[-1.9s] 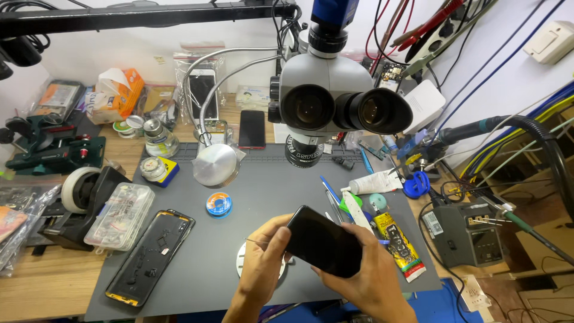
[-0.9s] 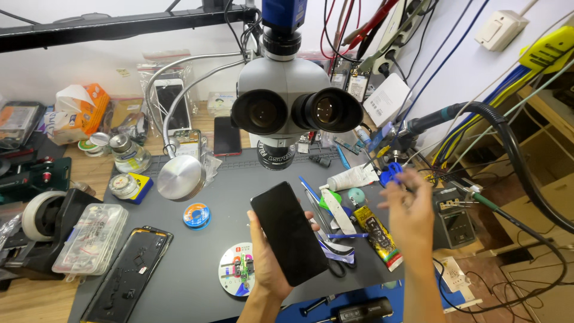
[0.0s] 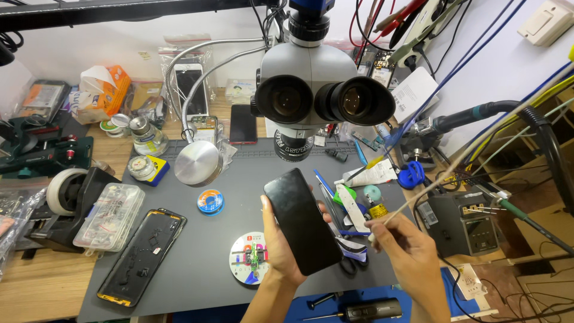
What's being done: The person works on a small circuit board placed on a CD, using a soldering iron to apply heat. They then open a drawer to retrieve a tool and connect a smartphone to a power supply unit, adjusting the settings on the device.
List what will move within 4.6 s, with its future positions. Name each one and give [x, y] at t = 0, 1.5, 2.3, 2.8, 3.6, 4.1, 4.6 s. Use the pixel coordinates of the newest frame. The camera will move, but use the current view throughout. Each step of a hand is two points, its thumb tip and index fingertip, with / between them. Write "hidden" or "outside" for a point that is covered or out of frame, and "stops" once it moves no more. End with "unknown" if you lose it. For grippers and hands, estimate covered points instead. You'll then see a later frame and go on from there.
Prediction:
black smartphone: [302, 222] [320, 202] [309, 198] [324, 197] [350, 196] [342, 197] [332, 197]
white charging cable: [448, 171] [502, 182] hidden hidden [549, 139] [511, 128] [502, 128]
metal tweezers: hidden [280, 211] [273, 209] [272, 214] [271, 222] [273, 231] [269, 234]
left hand: [264, 199]/[312, 194] [287, 188]/[313, 177] [278, 187]/[302, 175] unknown
right hand: [378, 231]/[368, 232] [370, 239]/[381, 236] unknown

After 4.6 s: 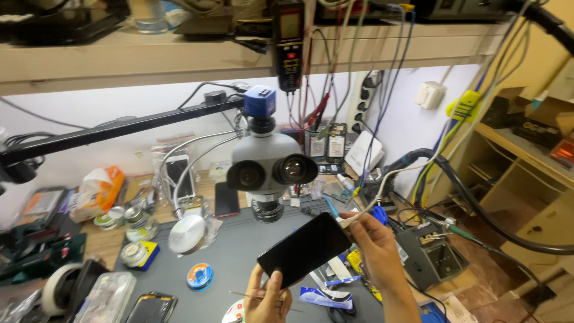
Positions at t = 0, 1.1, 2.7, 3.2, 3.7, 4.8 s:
black smartphone: [305, 250] [283, 256] hidden hidden [281, 271] [300, 289]
white charging cable: [399, 170] [403, 153] [433, 143] stops
grey-green charging cable: hidden hidden outside [476, 45] [438, 156] [392, 182]
metal tweezers: [253, 297] hidden hidden hidden outside outside
left hand: [279, 278]/[273, 258] [265, 282]/[254, 267] unknown
right hand: [354, 227]/[343, 229] [336, 216]/[342, 234] outside unknown

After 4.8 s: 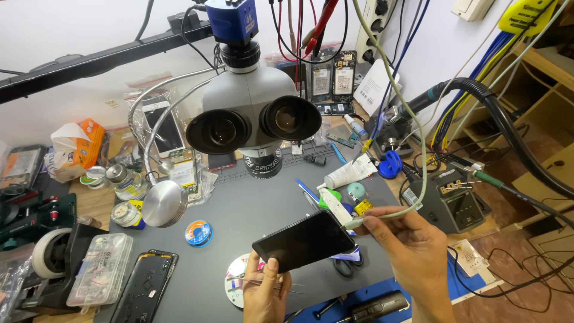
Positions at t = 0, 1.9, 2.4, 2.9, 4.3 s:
black smartphone: [303, 242] [318, 195] [309, 166] [299, 155] [286, 161]
grey-green charging cable: [414, 121] outside [349, 7] [349, 19] [328, 60]
metal tweezers: [258, 281] hidden [268, 275] [265, 276] [250, 280]
right hand: [369, 228]/[370, 219] [333, 192]/[334, 187] [320, 169]/[321, 174] [303, 154]/[306, 161] [322, 230]/[313, 222]

